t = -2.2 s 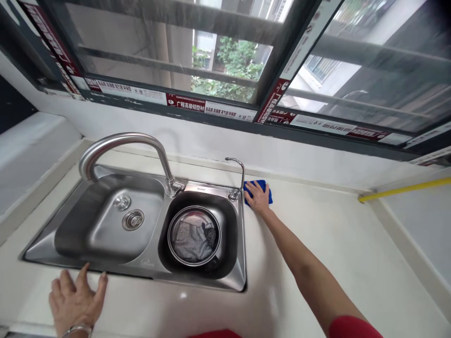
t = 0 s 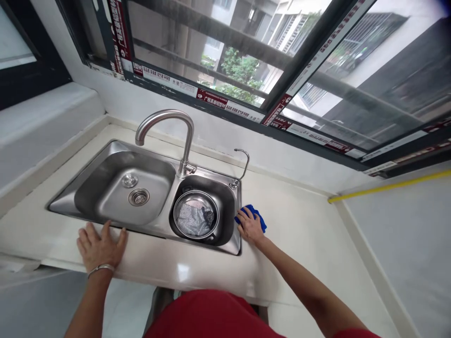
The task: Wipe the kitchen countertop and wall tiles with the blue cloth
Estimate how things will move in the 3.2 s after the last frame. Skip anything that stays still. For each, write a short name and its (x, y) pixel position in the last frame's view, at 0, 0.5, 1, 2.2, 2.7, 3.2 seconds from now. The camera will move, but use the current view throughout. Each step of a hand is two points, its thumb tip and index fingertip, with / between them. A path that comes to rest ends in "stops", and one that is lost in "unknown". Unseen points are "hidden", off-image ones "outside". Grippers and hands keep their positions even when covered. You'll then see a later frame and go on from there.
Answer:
blue cloth: (252, 220) (252, 250) (251, 229) (258, 224) (278, 276) (269, 236)
right hand: (239, 225)/(235, 216) (239, 259)/(232, 251) (238, 227)/(234, 223) (248, 220)/(249, 209) (264, 268)/(266, 252) (258, 227)/(261, 217)

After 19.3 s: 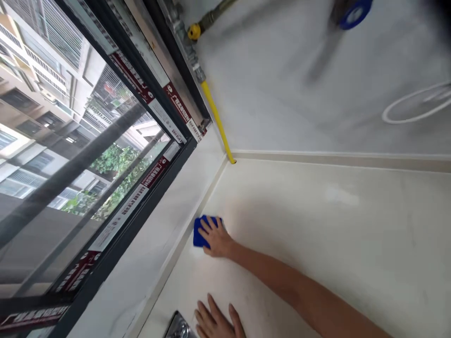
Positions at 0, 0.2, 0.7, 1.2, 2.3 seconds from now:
blue cloth: (208, 232) (210, 271) outside outside (273, 193)
right hand: (204, 249)/(199, 230) (214, 293)/(202, 270) outside/(365, 327) outside (270, 206)/(266, 190)

